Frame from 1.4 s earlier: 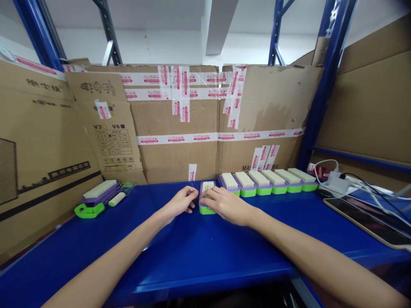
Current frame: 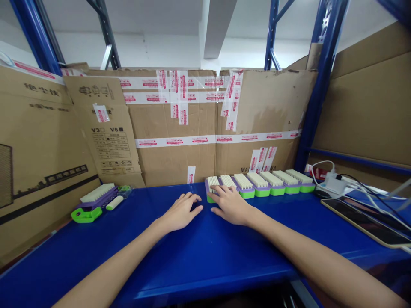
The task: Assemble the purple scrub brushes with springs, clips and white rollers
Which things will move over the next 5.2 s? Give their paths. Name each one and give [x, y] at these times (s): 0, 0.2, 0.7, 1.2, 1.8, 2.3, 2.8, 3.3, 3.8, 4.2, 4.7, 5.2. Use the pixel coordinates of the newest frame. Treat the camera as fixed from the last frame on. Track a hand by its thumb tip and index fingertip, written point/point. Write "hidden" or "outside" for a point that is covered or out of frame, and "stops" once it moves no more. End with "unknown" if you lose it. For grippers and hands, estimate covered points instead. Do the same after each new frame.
purple brush body with white bristles: [98, 196] [98, 196] [98, 196] [98, 196] [98, 196] [98, 196] [98, 196] [98, 196] [105, 194] [109, 194] [131, 192] [164, 193]
small white roller: [115, 203] [115, 203] [115, 203] [115, 203] [115, 203] [115, 203] hidden hidden hidden hidden [140, 203] [164, 210]
small green plastic insert: [125, 188] [125, 188] [125, 188] [125, 188] [125, 188] [125, 188] [125, 188] [125, 188] [125, 188] [131, 188] [152, 189] [181, 191]
clear plastic cover: [125, 194] [125, 194] [125, 194] [125, 194] [125, 194] hidden hidden hidden hidden hidden [155, 193] [181, 198]
left hand: [202, 205]/[201, 202] [200, 208]/[197, 203] [199, 208]/[196, 202] [199, 208]/[196, 202] [182, 197]/[178, 194] [150, 183]/[140, 181] [129, 187]/[109, 181] [129, 189]/[111, 190] [129, 187]/[107, 186] [135, 190]/[111, 185] [154, 194]/[133, 184] [175, 201]/[167, 184]
right hand: [212, 208]/[207, 194] [211, 208]/[208, 195] [211, 200]/[212, 193] [210, 198]/[213, 195] [205, 222]/[201, 217] [206, 221]/[202, 215] [206, 221]/[202, 215] [206, 221]/[202, 215] [206, 222]/[202, 216] [206, 222]/[202, 216] [206, 223]/[202, 216] [206, 217]/[202, 210]

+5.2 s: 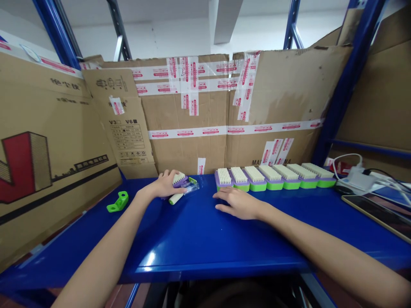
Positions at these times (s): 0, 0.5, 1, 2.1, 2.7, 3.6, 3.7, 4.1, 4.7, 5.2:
purple brush body with white bristles: [176, 181] [192, 186] [196, 191] stops
small white roller: [176, 198] [185, 205] [191, 208] stops
large green plastic clip: [118, 203] [118, 203] [118, 203] [118, 203] [116, 204] [165, 198] [165, 198] [168, 189] stops
small green plastic insert: [192, 181] [209, 187] [213, 188] stops
clear plastic cover: [192, 187] [206, 197] [208, 201] stops
left hand: [186, 190]/[179, 174] [199, 199]/[198, 179] [203, 190]/[201, 182] [165, 178]/[157, 176] [162, 186]/[153, 185] [187, 175]/[189, 178] [192, 175]/[194, 177] [203, 185]/[207, 180] [203, 182]/[205, 183] [201, 176]/[204, 184]

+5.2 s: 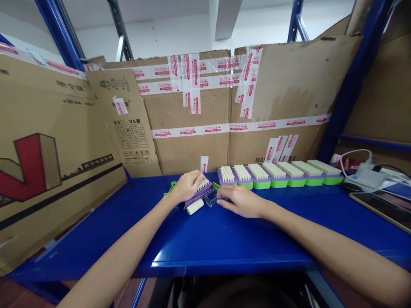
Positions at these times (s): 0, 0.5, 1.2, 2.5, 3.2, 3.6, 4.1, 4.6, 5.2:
left hand: [204, 175]/[207, 182] [203, 176]/[209, 177] [205, 176]/[208, 183] [205, 172]/[202, 184] [202, 187]/[200, 185] [202, 188]/[203, 178] [197, 201]/[200, 179] [199, 199]/[198, 181] [200, 197]/[195, 184]
right hand: [218, 201]/[220, 203] [218, 202]/[219, 203] [219, 201]/[219, 205] [218, 203]/[219, 206] [218, 204]/[220, 206] [218, 205]/[220, 206] [219, 205]/[220, 206] [217, 205]/[213, 202] [213, 219]/[205, 208]

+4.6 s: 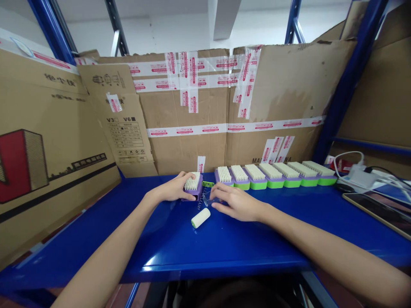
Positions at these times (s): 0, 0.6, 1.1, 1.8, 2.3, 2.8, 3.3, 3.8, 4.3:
small white roller: [200, 217] [200, 217] [200, 216] [204, 220] [206, 218] [212, 215] stops
left hand: [196, 199]/[195, 181] [196, 198]/[192, 184] [199, 195]/[190, 185] [199, 185]/[198, 175] [199, 187]/[194, 174] [199, 187]/[193, 174] [198, 184]/[194, 177] stops
right hand: [214, 206]/[210, 203] [210, 220]/[201, 209] [210, 219]/[202, 213] [210, 225]/[204, 217] [212, 222]/[203, 214] [209, 215]/[209, 210] [211, 212]/[206, 206] stops

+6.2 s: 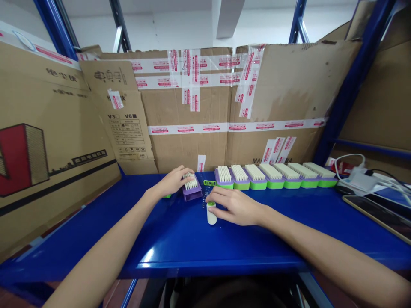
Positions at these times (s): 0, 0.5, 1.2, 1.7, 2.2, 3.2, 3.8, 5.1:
left hand: [193, 177]/[194, 174] [191, 176]/[193, 174] [185, 172]/[188, 175] [197, 184]/[194, 171] [200, 188]/[194, 171] [199, 187]/[193, 173] [199, 183]/[194, 172] [197, 179]/[193, 176]
right hand: [210, 209]/[206, 206] [210, 209]/[206, 206] [210, 209]/[207, 205] [210, 209]/[207, 205] [210, 208]/[207, 205] [211, 209]/[207, 205] [210, 210]/[204, 203] [213, 220]/[206, 210]

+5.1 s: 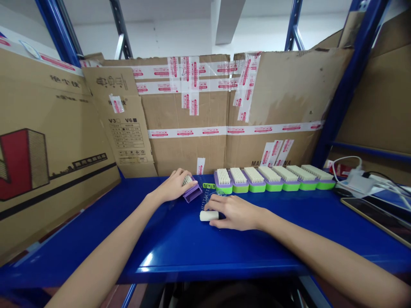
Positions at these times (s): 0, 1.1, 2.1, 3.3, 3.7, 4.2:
purple brush body with white bristles: [190, 188] [194, 172] [198, 174] [211, 183] [210, 180] [210, 175]
left hand: [196, 182]/[192, 179] [198, 176]/[192, 158] [202, 182]/[196, 160] [211, 210]/[198, 171] [212, 187]/[199, 157] [208, 177]/[198, 160]
right hand: [212, 224]/[205, 213] [210, 223]/[206, 211] [211, 206]/[213, 201] [213, 190]/[211, 186] [214, 191]/[216, 175] [217, 187]/[221, 165]

